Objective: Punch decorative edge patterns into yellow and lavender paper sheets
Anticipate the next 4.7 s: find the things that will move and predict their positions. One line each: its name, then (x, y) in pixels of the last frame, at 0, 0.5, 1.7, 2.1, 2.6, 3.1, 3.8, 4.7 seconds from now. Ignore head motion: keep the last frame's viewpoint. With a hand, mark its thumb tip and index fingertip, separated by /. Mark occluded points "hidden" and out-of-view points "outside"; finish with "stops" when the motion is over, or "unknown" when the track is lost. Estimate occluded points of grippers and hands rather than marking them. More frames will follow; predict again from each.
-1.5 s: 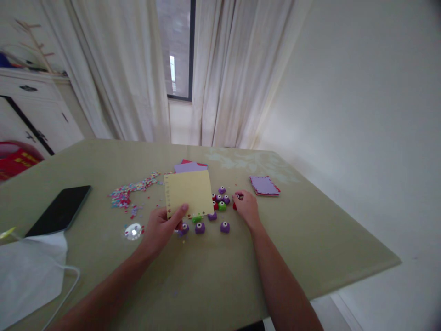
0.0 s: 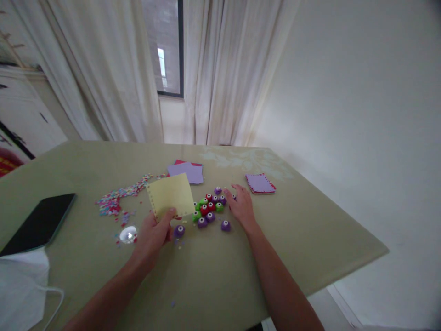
yellow paper sheet: (170, 196) (173, 197) (161, 196) (161, 196) (163, 196) (165, 197) (159, 194) (163, 196)
green craft punch: (196, 218) (196, 218) (200, 206) (198, 209) stops
left hand: (177, 207)/(177, 220) (181, 208)/(181, 208) (180, 211)/(179, 213) (181, 210)/(180, 211) stops
right hand: (224, 190)/(228, 185) (215, 195)/(216, 189) (198, 207)/(201, 201) (191, 216)/(201, 205) (190, 217)/(201, 205) stops

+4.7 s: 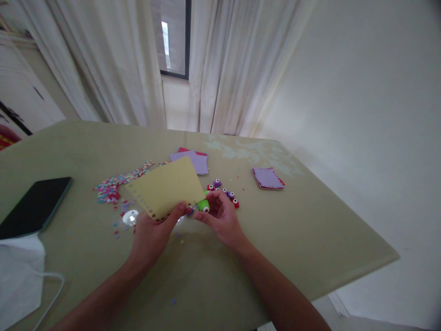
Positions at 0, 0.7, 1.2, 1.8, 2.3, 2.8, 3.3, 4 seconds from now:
yellow paper sheet: (166, 188) (177, 190) (179, 191) stops
left hand: (185, 204)/(183, 200) (190, 206)/(191, 206) (192, 208)/(192, 205) (194, 207)/(193, 206) stops
right hand: (193, 215)/(207, 201) (200, 207)/(202, 205) (202, 205)/(202, 206) (203, 204)/(202, 208) (211, 197)/(205, 207) (208, 199)/(204, 208) (206, 199)/(204, 210) (212, 195)/(205, 207)

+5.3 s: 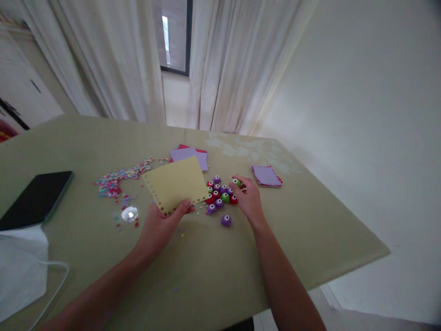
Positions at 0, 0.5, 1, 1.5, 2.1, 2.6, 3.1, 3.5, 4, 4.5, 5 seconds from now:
yellow paper sheet: (176, 184) (199, 185) (185, 185) (174, 178) (181, 183) (188, 182) (190, 185) (184, 178) (177, 175) (170, 171) (171, 172)
purple craft punch: (212, 209) (212, 209) (214, 201) (204, 200) (202, 205) (200, 207) (199, 208) (200, 207) (206, 221) (201, 215) (198, 215)
left hand: (191, 200)/(189, 203) (190, 200)/(186, 195) (181, 192)/(172, 191) (187, 197)/(184, 203) (192, 201)/(189, 206) (195, 202)/(193, 212) (196, 203)/(192, 214) (190, 199)/(189, 212) (186, 196)/(186, 210) (178, 193)/(179, 204) (179, 193)/(180, 203)
right hand: (231, 182)/(231, 178) (225, 188)/(227, 189) (206, 209)/(212, 200) (200, 205)/(200, 198) (194, 216)/(199, 204) (197, 207)/(197, 211) (196, 207)/(197, 213) (195, 214)/(199, 208) (205, 211)/(202, 208) (204, 222)/(200, 214) (187, 219)/(189, 203)

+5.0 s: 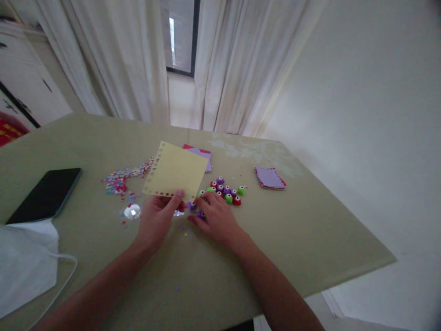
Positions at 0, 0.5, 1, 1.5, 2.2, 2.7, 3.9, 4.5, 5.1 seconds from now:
yellow paper sheet: (176, 171) (176, 171) (180, 173) (181, 175) (190, 180) (194, 183) (182, 177) (178, 175) (177, 176)
purple craft punch: (192, 206) (206, 199) (210, 198) (207, 198) (205, 200) (205, 204) hidden (203, 213) (203, 213)
red craft punch: hidden hidden hidden hidden hidden hidden hidden (216, 197) (191, 293)
left hand: (183, 192)/(184, 202) (188, 190)/(188, 200) (195, 195)/(193, 202) (195, 196)/(194, 203) (201, 203)/(198, 209) (206, 208)/(202, 214) (194, 197)/(193, 205) (192, 196)/(191, 203) (190, 194)/(189, 202)
right hand: (190, 218)/(192, 202) (203, 206)/(204, 191) (202, 206)/(210, 194) (204, 203)/(207, 190) (204, 201)/(205, 198) (201, 203)/(200, 204) (201, 203)/(202, 204) (209, 201)/(212, 195) (185, 236)/(197, 223)

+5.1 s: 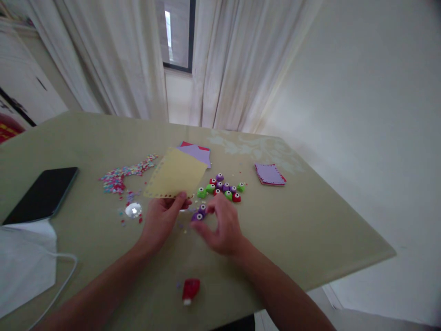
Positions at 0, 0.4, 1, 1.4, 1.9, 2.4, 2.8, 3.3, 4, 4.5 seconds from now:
yellow paper sheet: (175, 174) (173, 169) (180, 172) (180, 173) (174, 172) (170, 172) (179, 177) (185, 180) (191, 185) (193, 185)
red craft punch: (191, 291) hidden hidden hidden (211, 187) (206, 194) (206, 197) (205, 201) stops
left hand: (189, 192)/(189, 200) (186, 189)/(187, 194) (193, 192)/(193, 195) (193, 192)/(193, 195) (189, 190)/(189, 197) (188, 191)/(189, 200) (193, 197)/(193, 208) (195, 201)/(195, 207) (198, 205)/(199, 210) (200, 206)/(200, 210)
right hand: (185, 234)/(196, 221) outside unknown

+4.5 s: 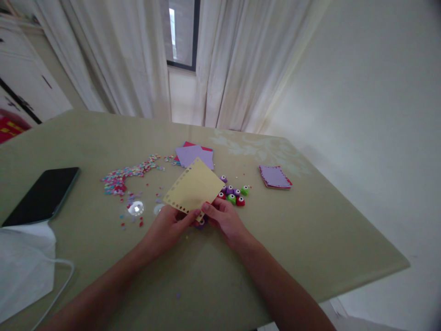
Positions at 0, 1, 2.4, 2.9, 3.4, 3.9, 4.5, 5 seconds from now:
yellow paper sheet: (195, 188) (180, 182) (190, 181) (190, 184) (191, 183) (192, 184) (195, 188) (196, 188)
red craft punch: (206, 207) (217, 204) hidden hidden hidden hidden hidden hidden
left hand: (203, 210)/(202, 215) (196, 201)/(194, 209) (199, 207)/(196, 210) (197, 205)/(196, 211) (198, 205)/(196, 212) (199, 207)/(196, 214) (204, 211)/(203, 219) (205, 210)/(200, 227)
right hand: (201, 204)/(198, 206) (210, 204)/(211, 211) (196, 217)/(211, 199) (196, 217)/(211, 201) (196, 217)/(210, 202) (197, 216)/(205, 203) (205, 206)/(205, 212) (205, 206)/(204, 209)

